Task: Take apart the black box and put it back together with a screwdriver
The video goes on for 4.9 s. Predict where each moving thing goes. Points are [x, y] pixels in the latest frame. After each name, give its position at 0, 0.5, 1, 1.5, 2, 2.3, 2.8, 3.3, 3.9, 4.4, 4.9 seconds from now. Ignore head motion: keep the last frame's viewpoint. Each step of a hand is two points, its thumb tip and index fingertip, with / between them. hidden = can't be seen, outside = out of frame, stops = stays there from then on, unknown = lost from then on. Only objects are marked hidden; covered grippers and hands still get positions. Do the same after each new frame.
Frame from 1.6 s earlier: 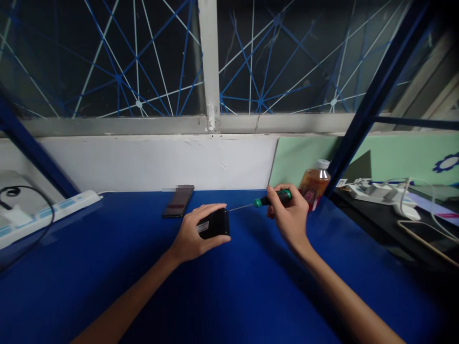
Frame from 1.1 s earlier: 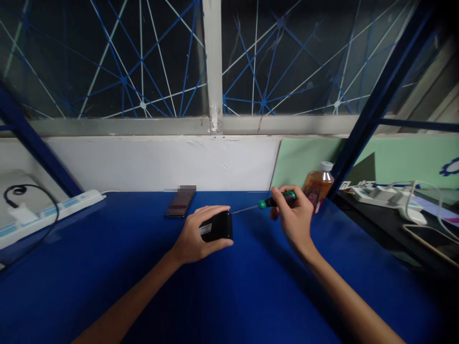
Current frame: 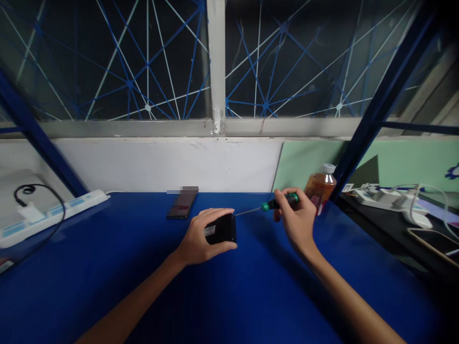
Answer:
black box: [221, 229] [221, 230] [220, 228] [222, 232] [220, 227] [219, 229] [210, 237] stops
green and black screwdriver: [269, 205] [269, 205] [267, 205] [268, 203] [266, 203] [263, 205] [260, 225] stops
left hand: [235, 245]/[235, 212] [235, 244]/[236, 211] [235, 243]/[235, 212] [238, 250]/[237, 215] [236, 243]/[234, 212] [234, 245]/[234, 213] [231, 254]/[236, 224] [230, 254]/[238, 223] [230, 255]/[239, 223] [231, 252]/[240, 221] [237, 256]/[238, 222]
right hand: [277, 192]/[281, 198] [277, 192]/[280, 197] [273, 194]/[278, 191] [271, 193]/[277, 192] [269, 198]/[273, 188] [265, 204]/[266, 197] [261, 226]/[262, 230] [259, 235]/[266, 236] [256, 227]/[265, 236] [255, 236]/[261, 229] [255, 233]/[261, 228]

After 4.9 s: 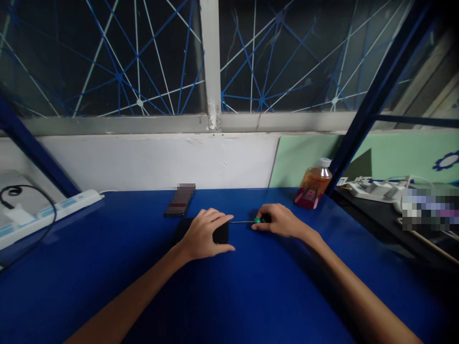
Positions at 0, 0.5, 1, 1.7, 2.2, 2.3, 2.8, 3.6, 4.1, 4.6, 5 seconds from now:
right hand: [253, 228]/[259, 222] [253, 221]/[255, 220] [255, 227]/[257, 221] [254, 228]/[258, 222] [252, 219]/[255, 218] [253, 222]/[255, 219] [255, 231]/[258, 222] [254, 218]/[258, 225] [252, 223]/[260, 230] stops

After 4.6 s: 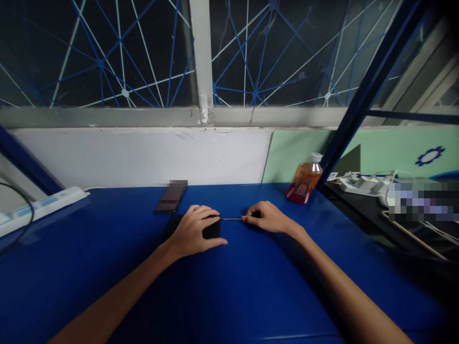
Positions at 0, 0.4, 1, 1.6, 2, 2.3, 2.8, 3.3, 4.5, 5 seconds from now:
green and black screwdriver: [250, 218] [250, 217] [250, 217] [249, 218] [250, 218] [250, 216] [250, 217] [251, 217] [254, 209] [260, 205]
right hand: [245, 217]/[252, 225] [244, 217]/[252, 225] [244, 213]/[246, 212] [247, 224]/[248, 218] [242, 209]/[261, 224] [243, 221]/[258, 220] [245, 220]/[254, 220] [243, 221]/[250, 219] [249, 210]/[254, 212] [253, 204]/[261, 212]

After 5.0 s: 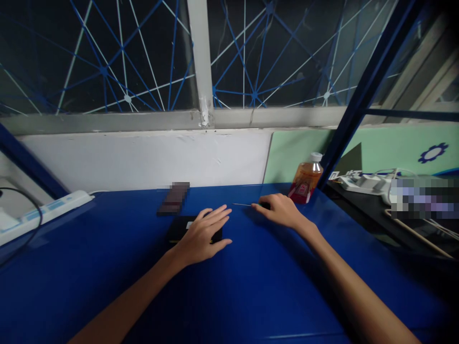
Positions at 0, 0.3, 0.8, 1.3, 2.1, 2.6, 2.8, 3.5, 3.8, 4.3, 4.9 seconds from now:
green and black screwdriver: [261, 205] [259, 211] [252, 230] stops
left hand: [230, 240]/[235, 218] [226, 247]/[229, 214] [226, 246]/[227, 217] [226, 244]/[228, 218] [226, 243]/[228, 219] stops
right hand: [254, 205]/[263, 212] [251, 211]/[266, 221] [245, 232]/[259, 239] [245, 233]/[259, 240] [245, 236]/[262, 236] [245, 228]/[257, 237] [248, 235]/[258, 237] [247, 237]/[260, 237] [248, 243]/[256, 238] stops

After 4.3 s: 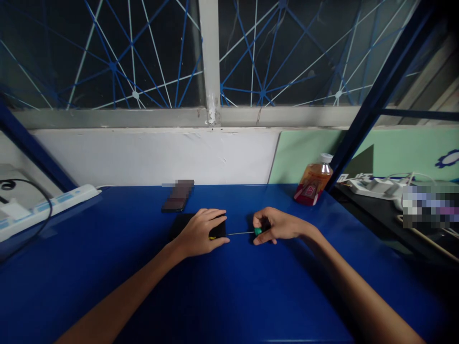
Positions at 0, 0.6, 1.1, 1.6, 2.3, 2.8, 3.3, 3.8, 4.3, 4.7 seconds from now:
black box: [202, 227] [199, 227] [195, 227] [198, 225] [197, 227] [196, 227] [193, 229] stops
green and black screwdriver: [257, 231] [257, 232] [253, 229] [254, 229] [254, 230] [254, 230] [255, 227] [266, 207] [265, 206] [273, 192]
left hand: [229, 242]/[229, 218] [228, 240]/[230, 221] [223, 233]/[230, 227] [222, 234]/[228, 232] [221, 235]/[228, 234] [222, 236]/[229, 234] [226, 231]/[227, 233] [231, 222]/[229, 224] [240, 223]/[241, 225] [235, 221]/[238, 216]
right hand: [256, 246]/[258, 236] [255, 245]/[260, 239] [248, 231]/[256, 234] [249, 241]/[256, 231] [249, 243]/[256, 231] [250, 244]/[254, 229] [250, 228]/[255, 230] [262, 206]/[270, 212] [263, 204]/[269, 211] [272, 192]/[275, 200]

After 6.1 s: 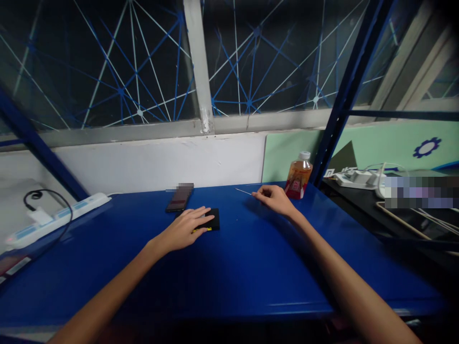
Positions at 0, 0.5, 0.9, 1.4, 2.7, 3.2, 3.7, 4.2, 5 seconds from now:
black box: [199, 221] [205, 222] [206, 235] [204, 238] [207, 228] stops
green and black screwdriver: [256, 195] [256, 196] [256, 197] [255, 198] [252, 219] stops
left hand: [206, 229]/[216, 217] [216, 226]/[219, 214] [214, 225]/[214, 214] [217, 225]/[219, 213] [222, 207]/[218, 202] [221, 208]/[217, 203] [221, 209]/[217, 204] [220, 209]/[218, 205] [222, 211]/[221, 208]
right hand: [254, 193]/[260, 201] [253, 194]/[259, 202] [253, 194]/[259, 202] [252, 197]/[260, 204] [245, 216]/[260, 226] [245, 217]/[260, 225] [244, 217]/[259, 225] [252, 224]/[255, 225] [246, 219]/[257, 222]

